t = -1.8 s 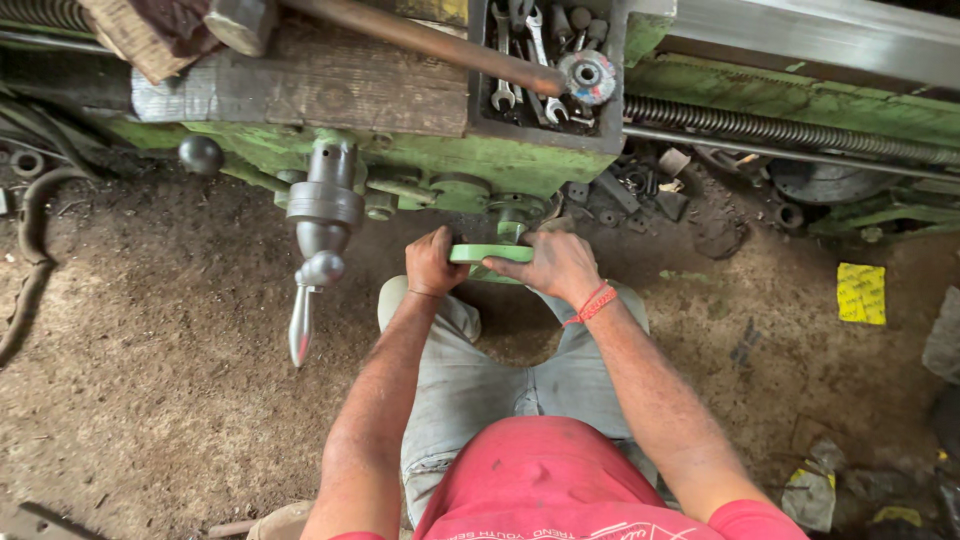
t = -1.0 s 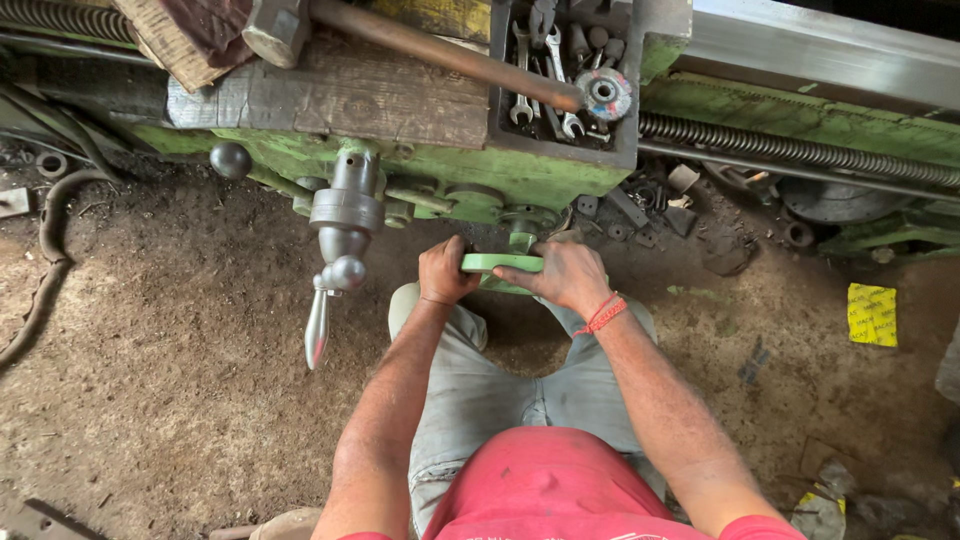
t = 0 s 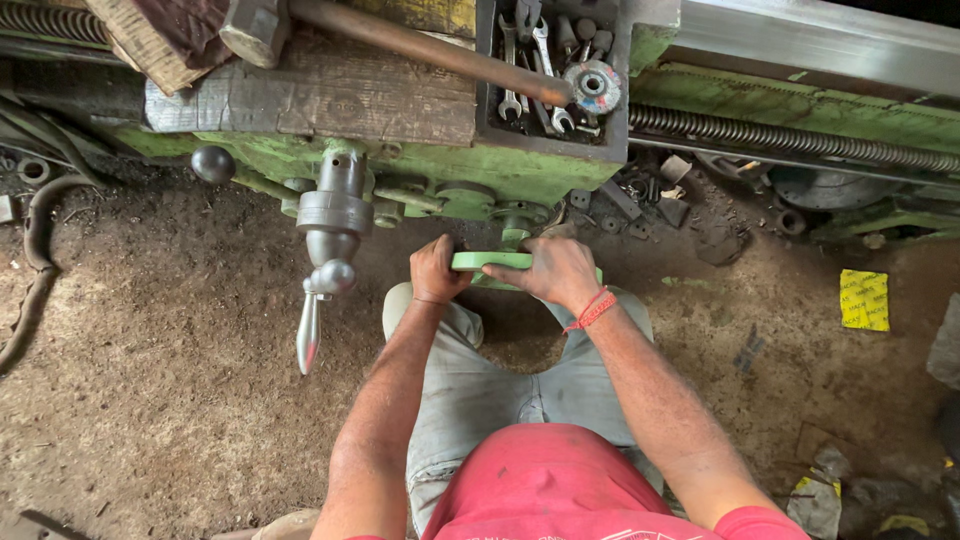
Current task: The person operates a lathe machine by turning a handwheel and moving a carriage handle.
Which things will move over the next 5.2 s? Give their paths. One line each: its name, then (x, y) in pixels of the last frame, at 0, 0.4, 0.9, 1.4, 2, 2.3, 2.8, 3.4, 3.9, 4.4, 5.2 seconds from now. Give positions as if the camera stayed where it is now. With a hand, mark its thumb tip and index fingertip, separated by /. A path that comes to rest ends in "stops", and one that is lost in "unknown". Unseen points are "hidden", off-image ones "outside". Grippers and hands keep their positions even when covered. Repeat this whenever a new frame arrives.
green lathe handwheel: (513, 270) (517, 270) (520, 270) (519, 270) (529, 271) (538, 273) (527, 272) (525, 272) (521, 270) stops
left hand: (467, 251)/(451, 254) (468, 253)/(452, 253) (468, 256)/(451, 255) (468, 253)/(453, 254) (485, 293)/(473, 246) (489, 268)/(468, 226) (494, 273)/(466, 239) (497, 273)/(462, 245) stops
right hand: (487, 277)/(527, 266) (486, 276)/(523, 259) (486, 277)/(522, 260) (484, 277)/(522, 260) (485, 275)/(523, 261) (490, 274)/(515, 236) (539, 278)/(546, 263) (530, 278)/(555, 271) (525, 278)/(552, 271) (522, 278)/(540, 268) (520, 278)/(549, 272)

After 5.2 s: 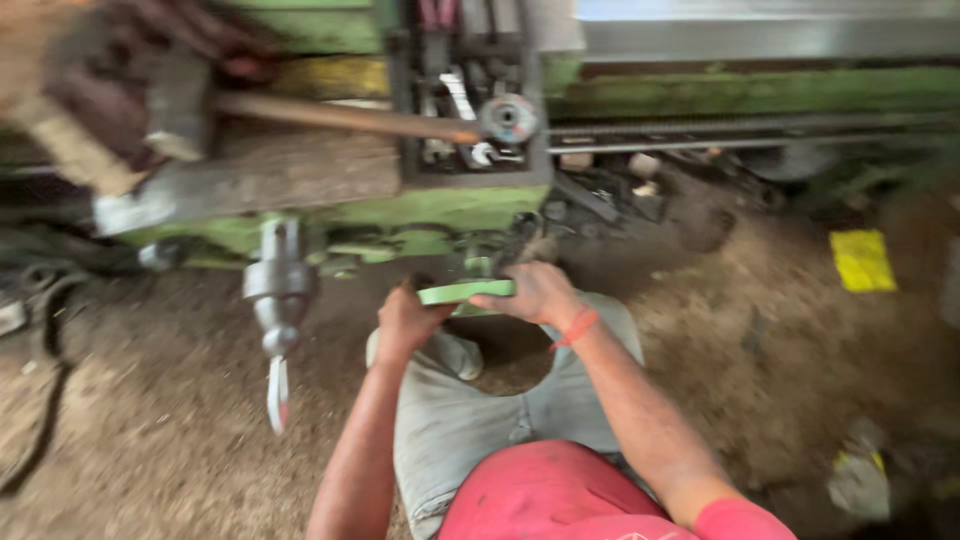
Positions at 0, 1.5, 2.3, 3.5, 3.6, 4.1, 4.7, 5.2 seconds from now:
right hand: (476, 304)/(511, 293) (465, 306)/(492, 288) (460, 305)/(489, 287) (456, 304)/(485, 285) (456, 303)/(486, 286) (456, 304)/(485, 287) (455, 306)/(487, 285) (457, 306)/(496, 289)

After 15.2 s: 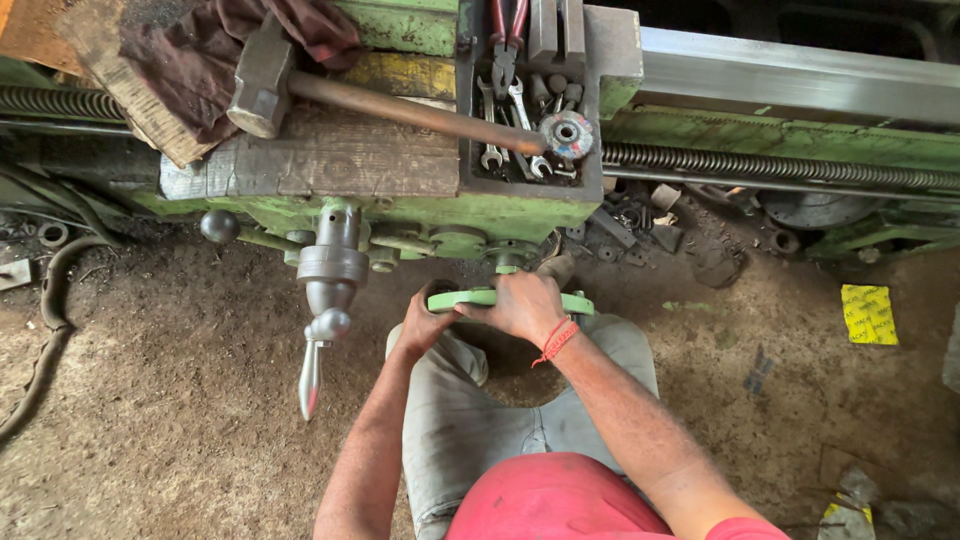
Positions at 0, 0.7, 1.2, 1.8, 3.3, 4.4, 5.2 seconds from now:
right hand: (459, 312)/(511, 303) (457, 314)/(505, 305) (456, 314)/(506, 305) (457, 314)/(502, 298) (488, 312)/(519, 296) (478, 314)/(511, 302) (474, 313)/(504, 299)

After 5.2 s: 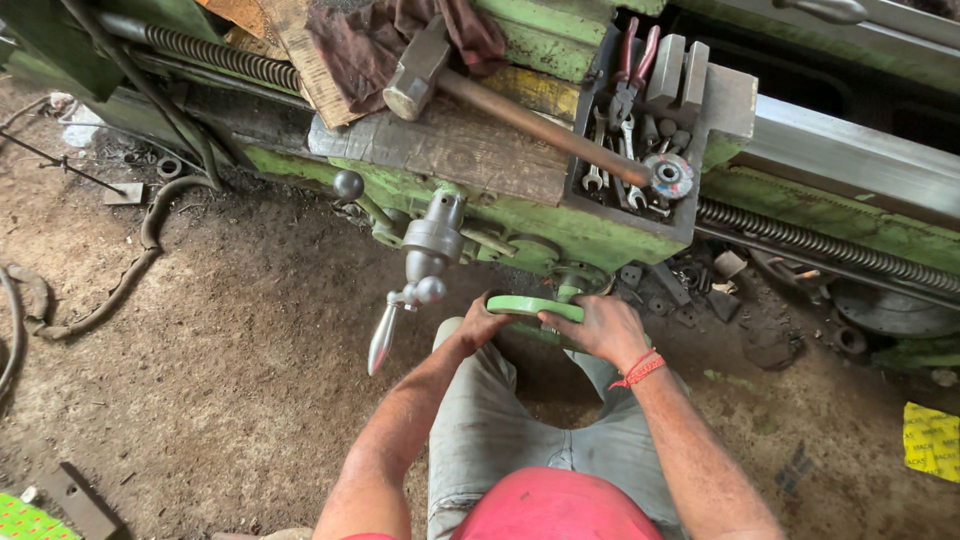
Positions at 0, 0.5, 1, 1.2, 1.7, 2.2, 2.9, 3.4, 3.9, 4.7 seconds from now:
green lathe handwheel: (557, 320) (558, 320) (559, 321) (559, 321) (560, 321) (561, 322) (570, 326) (587, 330) (567, 324) (565, 323)
left hand: (517, 316)/(511, 297) (517, 316)/(510, 297) (518, 317)/(514, 300) (519, 317)/(513, 299) (518, 318)/(513, 299) (518, 319)/(513, 300) (515, 319)/(512, 299) (539, 318)/(527, 304) (522, 308)/(511, 298) (523, 306)/(513, 297)
right hand: (542, 321)/(569, 317) (541, 321)/(566, 315) (541, 322)/(567, 313) (541, 323)/(568, 316) (539, 323)/(567, 316) (539, 322)/(567, 315) (542, 322)/(581, 319) (544, 324)/(578, 315) (601, 332)/(610, 306) (594, 330)/(606, 306)

